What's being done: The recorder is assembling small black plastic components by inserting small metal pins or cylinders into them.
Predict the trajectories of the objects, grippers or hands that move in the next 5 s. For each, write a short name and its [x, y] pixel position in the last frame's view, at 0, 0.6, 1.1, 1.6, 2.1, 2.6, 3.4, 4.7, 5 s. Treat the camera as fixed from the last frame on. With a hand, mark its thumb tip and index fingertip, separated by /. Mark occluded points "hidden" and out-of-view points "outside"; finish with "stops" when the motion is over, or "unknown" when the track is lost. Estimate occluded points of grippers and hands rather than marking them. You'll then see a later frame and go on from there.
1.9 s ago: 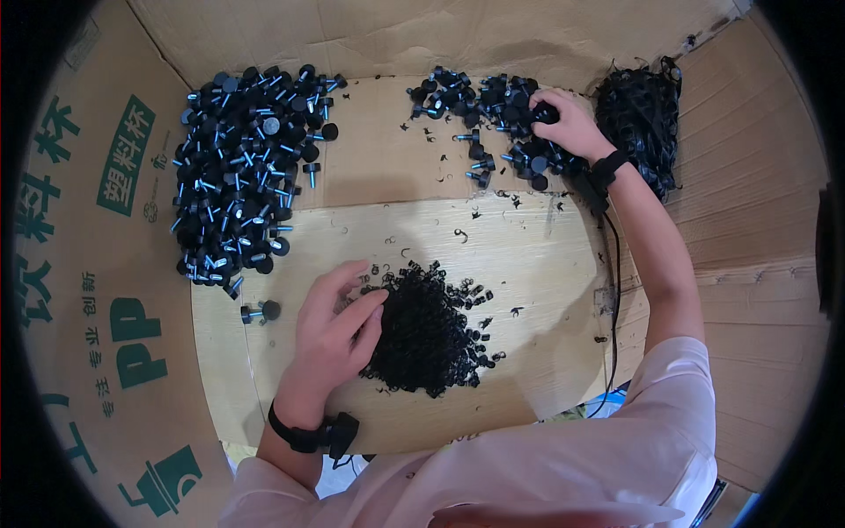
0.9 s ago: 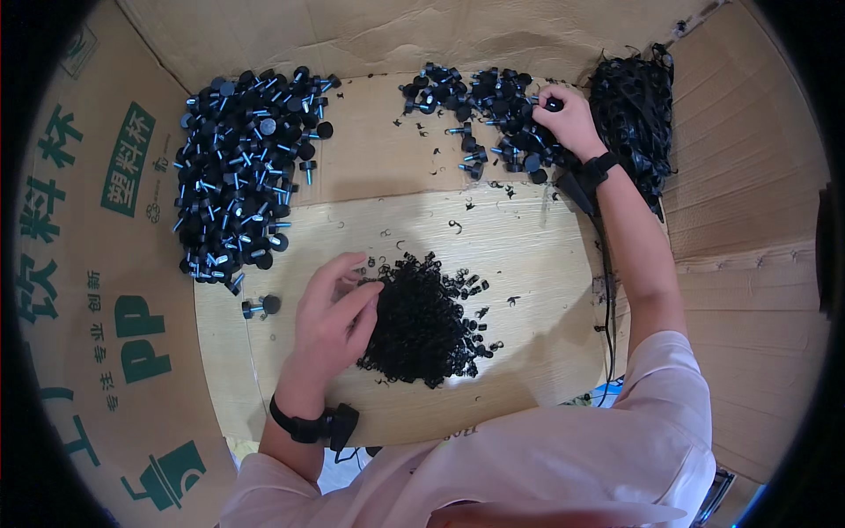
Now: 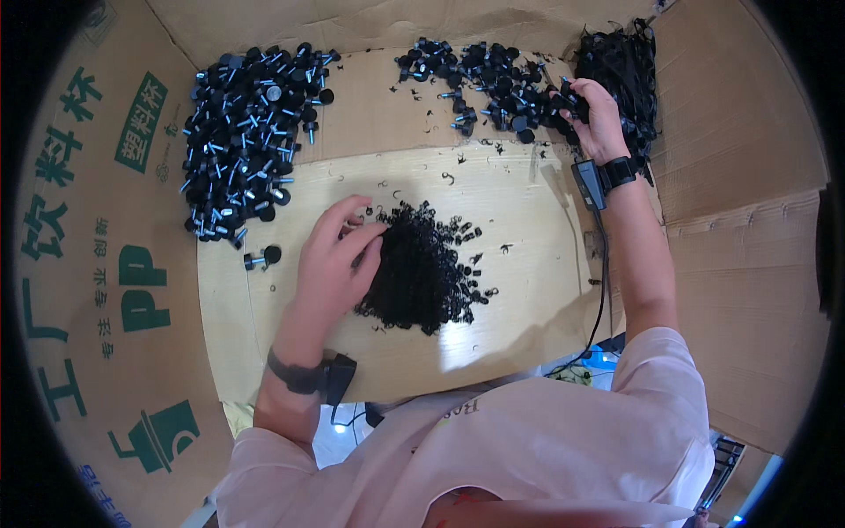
handful of black knob bolts: [568, 104] [563, 258] [552, 276] [559, 274] [549, 266] stops
black knob with metal bolt: hidden hidden hidden hidden [531, 244] [422, 227] [411, 231] [414, 243] [427, 245]
left hand: [375, 241]/[381, 227] [387, 237]/[391, 223] [382, 237]/[390, 221] [387, 237]/[391, 221] [389, 237]/[396, 220] [421, 252]/[410, 225] [399, 247]/[398, 220] [408, 252]/[418, 235] [411, 260]/[428, 249]
right hand: [578, 84]/[573, 84] [555, 253]/[556, 245] [543, 285]/[543, 244] [547, 274]/[543, 233] [534, 247]/[530, 236] [436, 219]/[426, 217] [430, 239]/[427, 214] [428, 243]/[424, 234] [431, 241]/[426, 234]

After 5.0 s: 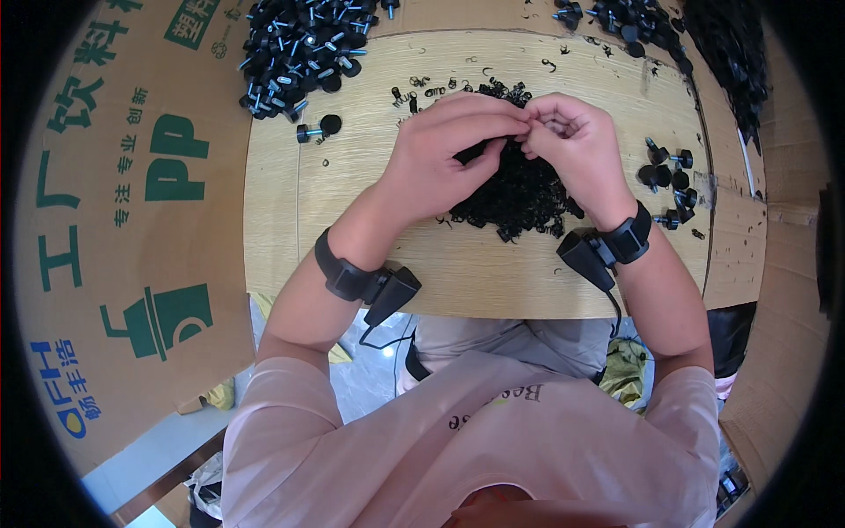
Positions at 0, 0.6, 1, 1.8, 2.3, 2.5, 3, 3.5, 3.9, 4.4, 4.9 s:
black knob with metal bolt: [519, 128] [504, 112] [492, 115] [422, 69] [428, 63] [422, 55] [502, 93] [478, 87] [508, 109] [507, 116] [511, 120]
thin black plastic strand: hidden hidden [527, 118] [560, 47] [590, 49] hidden hidden hidden hidden hidden hidden
left hand: [497, 141]/[520, 127] [494, 137]/[503, 112] [475, 130]/[487, 97] [408, 77]/[408, 53] [409, 73]/[412, 46] [401, 65]/[407, 41] [489, 112]/[484, 75] [472, 104]/[473, 75] [494, 121]/[492, 93] [497, 130]/[499, 99] [498, 135]/[503, 106]
right hand: [524, 128]/[518, 119] [528, 132]/[518, 126] [539, 118]/[526, 117] [717, 68]/[688, 49] unknown

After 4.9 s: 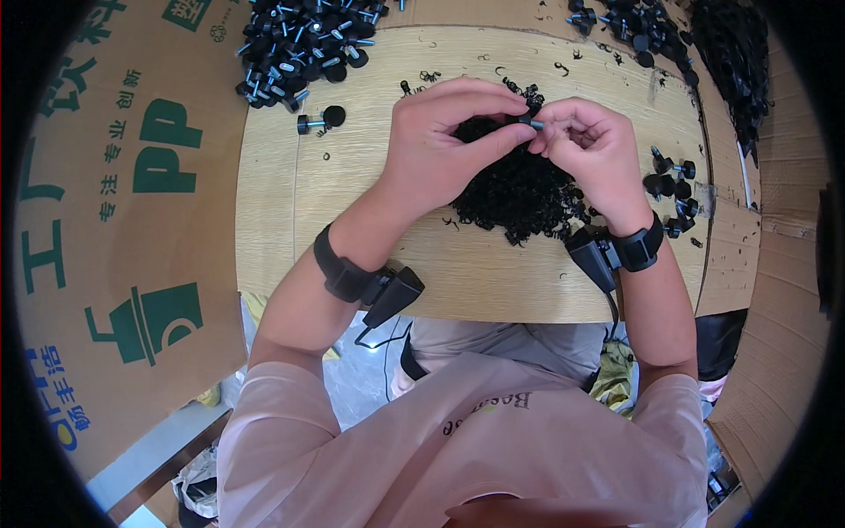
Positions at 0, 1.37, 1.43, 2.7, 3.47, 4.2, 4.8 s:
black knob with metal bolt: hidden hidden hidden [520, 110] [524, 131] [511, 117] [519, 113]
left hand: [513, 136]/[521, 107] [352, 33]/[361, 64] [381, 39]/[381, 80] [515, 112]/[498, 122] [519, 141]/[517, 119] [496, 121]/[516, 102] [511, 124]/[521, 95]
right hand: [544, 129]/[534, 122] [607, 203]/[619, 192] [645, 214]/[654, 202] [543, 130]/[535, 98] [542, 128]/[533, 119] [536, 130]/[525, 96] [537, 129]/[527, 107]

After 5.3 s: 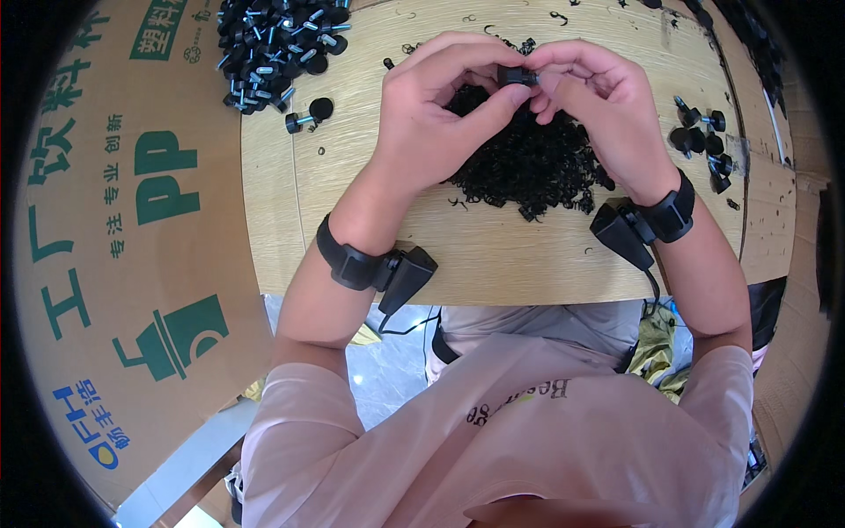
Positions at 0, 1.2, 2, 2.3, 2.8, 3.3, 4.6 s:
black knob with metal bolt: [518, 78] [538, 90] [513, 78] [529, 75] [513, 89] [514, 78] [478, 36]
left hand: [511, 94]/[518, 57] [504, 101]/[527, 76] [497, 86]/[511, 55] [506, 95]/[520, 66] [496, 100]/[509, 65] [497, 92]/[510, 56] [468, 60]/[447, 18]
right hand: [544, 80]/[526, 61] [550, 80]/[531, 75] [539, 80]/[522, 62] [551, 69]/[532, 77] [559, 48]/[545, 54] [528, 94]/[516, 60] unknown

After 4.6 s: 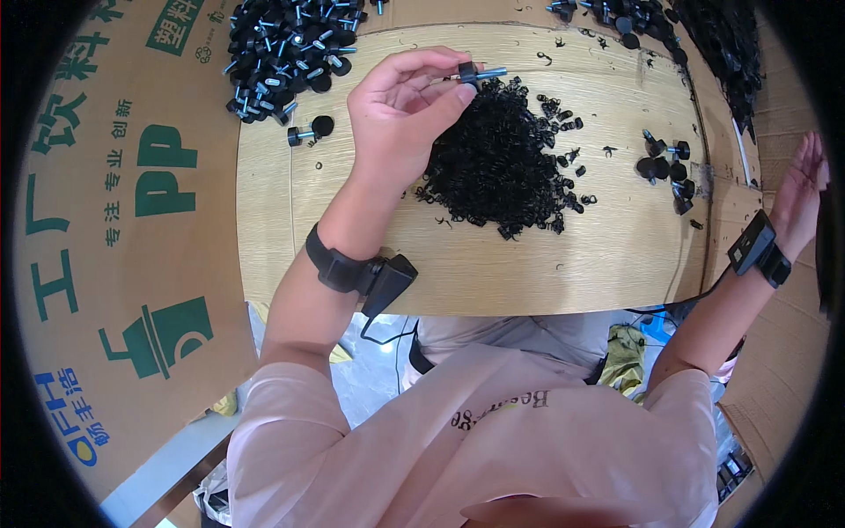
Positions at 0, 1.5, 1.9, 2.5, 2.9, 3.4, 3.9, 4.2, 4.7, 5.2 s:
black knob with metal bolt: [477, 74] [395, 37] hidden hidden hidden hidden hidden hidden hidden hidden
black knob with metal bolt: hidden hidden hidden hidden hidden hidden [506, 101] [499, 121] [521, 133] [502, 113]
left hand: [465, 94]/[452, 56] [391, 46]/[374, 31] [311, 86]/[298, 78] [343, 130]/[323, 132] [333, 114]/[314, 117] [485, 91]/[474, 82] [503, 118]/[503, 87] [493, 138]/[494, 103] [495, 139]/[513, 119] [484, 127]/[491, 92]

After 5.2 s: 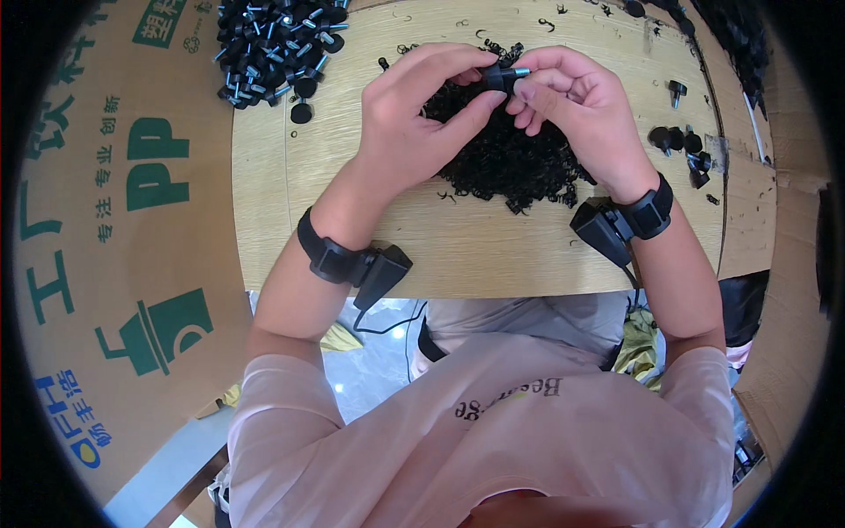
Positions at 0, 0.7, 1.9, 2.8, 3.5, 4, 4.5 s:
black knob with metal bolt: [503, 78] [495, 93] [503, 97] stops
left hand: [484, 94]/[489, 55] [477, 76]/[474, 80] [487, 83]/[481, 79] [492, 93]/[482, 80] [499, 105]/[489, 82] [490, 91]/[485, 69] [497, 111]/[496, 83]
right hand: [523, 87]/[510, 74] [513, 102]/[503, 79] [517, 109]/[507, 90] [521, 103]/[508, 86] [524, 107]/[515, 94] [520, 105]/[504, 89] [525, 98]/[512, 101]

